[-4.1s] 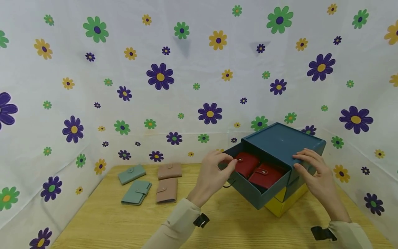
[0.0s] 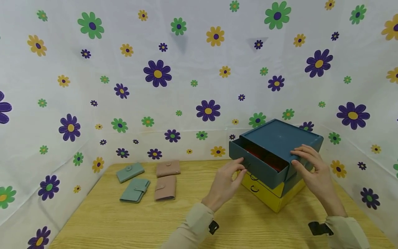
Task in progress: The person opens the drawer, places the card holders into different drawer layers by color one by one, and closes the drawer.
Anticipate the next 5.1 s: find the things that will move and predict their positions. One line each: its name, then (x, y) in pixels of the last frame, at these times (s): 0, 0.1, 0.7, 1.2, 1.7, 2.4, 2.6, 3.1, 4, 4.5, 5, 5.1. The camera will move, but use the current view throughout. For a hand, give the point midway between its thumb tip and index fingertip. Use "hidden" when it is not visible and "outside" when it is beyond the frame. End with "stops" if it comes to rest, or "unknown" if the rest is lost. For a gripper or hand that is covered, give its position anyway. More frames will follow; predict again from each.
dark blue drawer: (257, 163) (258, 163) (260, 161) (262, 159) stops
yellow drawer: (262, 185) (262, 185) (262, 185) (262, 185) (262, 185) (262, 185) (262, 185) (262, 185) (264, 173) stops
left hand: (237, 168) (238, 167) (243, 165) (247, 163) (248, 162) (242, 165) (242, 170) (244, 173) (246, 175) stops

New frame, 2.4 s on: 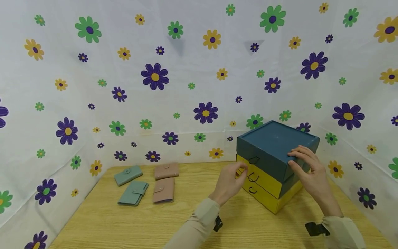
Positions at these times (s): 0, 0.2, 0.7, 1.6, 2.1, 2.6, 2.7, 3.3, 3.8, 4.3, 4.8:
yellow drawer: (259, 177) (259, 177) (259, 177) (259, 176) (259, 176) (259, 177) (258, 178) (256, 179) (253, 180) (252, 182) (250, 184)
left hand: (239, 167) (240, 171) (242, 175) (244, 177) (244, 178) (243, 179) (243, 179) (240, 181) (235, 184) (231, 188) (228, 191)

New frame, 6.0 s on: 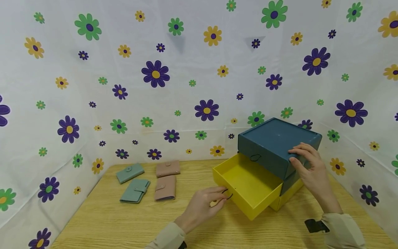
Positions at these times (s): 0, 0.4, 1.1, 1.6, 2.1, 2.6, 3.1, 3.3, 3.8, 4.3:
left hand: (219, 194) (217, 196) (215, 197) (208, 187) (194, 182) (180, 182) (167, 184) stops

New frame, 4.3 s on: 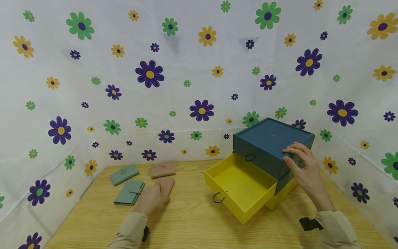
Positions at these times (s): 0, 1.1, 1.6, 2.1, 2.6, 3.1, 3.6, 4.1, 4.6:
pink card holder: (165, 186) (166, 186) (166, 186) (165, 184) (168, 173) (176, 165) (188, 158) (201, 158) (216, 161)
left hand: (161, 188) (159, 188) (159, 188) (158, 184) (161, 177) (169, 166) (179, 161) (191, 161) (206, 162)

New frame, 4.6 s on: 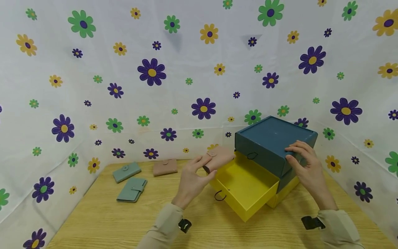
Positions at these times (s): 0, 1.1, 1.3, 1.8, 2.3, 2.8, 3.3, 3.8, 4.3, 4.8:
pink card holder: (218, 159) (234, 170) (235, 172) (236, 172) (234, 175) stops
left hand: (208, 160) (223, 168) (225, 169) (225, 167) (218, 164) (211, 164) (204, 164) (194, 166) (185, 167) (173, 168)

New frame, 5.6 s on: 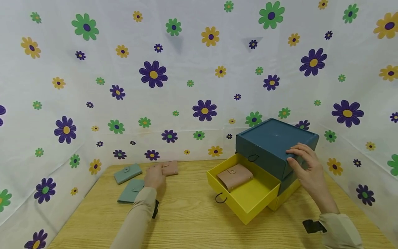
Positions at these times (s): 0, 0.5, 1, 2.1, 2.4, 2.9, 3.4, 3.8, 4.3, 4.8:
pink card holder: (169, 168) (170, 168) (171, 170) (172, 172) (172, 173) (172, 172) (173, 171) (173, 170) (175, 163) (180, 157)
left hand: (159, 167) (161, 170) (162, 173) (165, 175) (165, 174) (165, 172) (166, 169) (167, 166) (169, 160) (175, 156)

